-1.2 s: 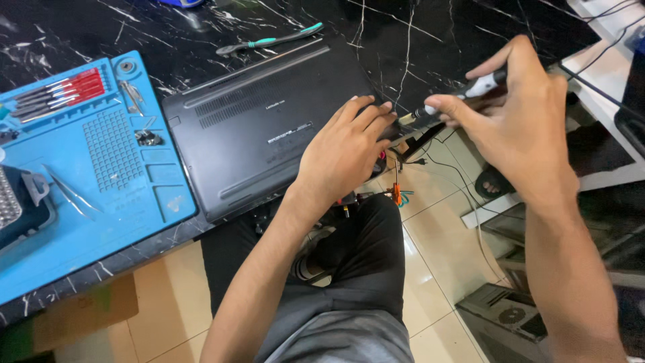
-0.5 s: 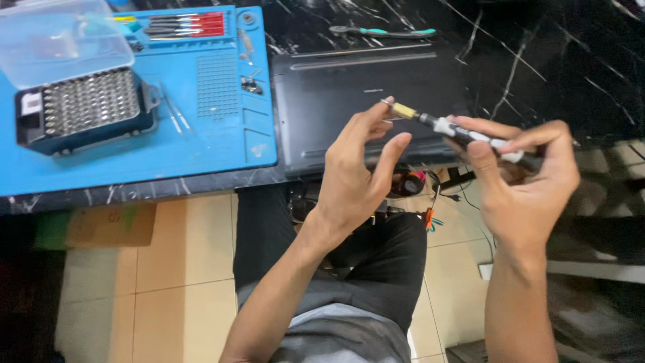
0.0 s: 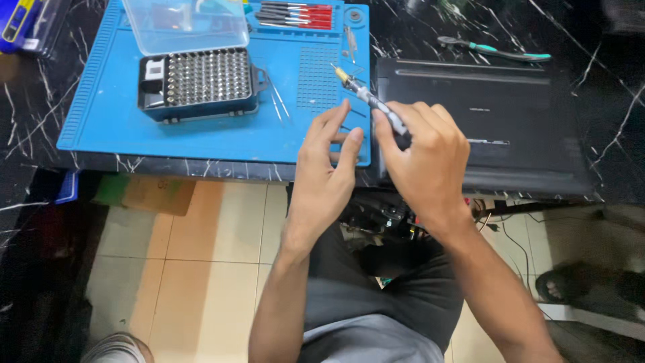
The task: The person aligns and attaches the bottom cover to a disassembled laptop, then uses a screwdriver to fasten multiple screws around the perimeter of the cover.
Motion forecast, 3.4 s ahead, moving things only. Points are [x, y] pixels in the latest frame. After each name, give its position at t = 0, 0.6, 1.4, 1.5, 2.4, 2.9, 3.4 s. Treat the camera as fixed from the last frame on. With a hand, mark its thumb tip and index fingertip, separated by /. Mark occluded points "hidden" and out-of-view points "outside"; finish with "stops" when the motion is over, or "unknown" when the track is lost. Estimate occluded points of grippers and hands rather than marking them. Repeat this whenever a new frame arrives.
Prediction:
black and silver precision screwdriver: [374, 103] [336, 103] [336, 103] [336, 103] [336, 103] [336, 103] hidden
black laptop: [480, 125] [480, 125] [480, 125] [481, 127] [480, 124] [505, 131] [419, 132]
left hand: [357, 130]/[346, 99] [422, 174]/[394, 124] [454, 182]/[402, 141] [450, 182]/[405, 143] [448, 182]/[394, 141] [452, 199]/[367, 138] [429, 214]/[425, 196]
right hand: [377, 114]/[384, 112] [466, 133]/[490, 108] [557, 175]/[603, 161] [561, 176]/[602, 164] [589, 163]/[569, 165] [599, 219]/[574, 207] [531, 248]/[530, 194]

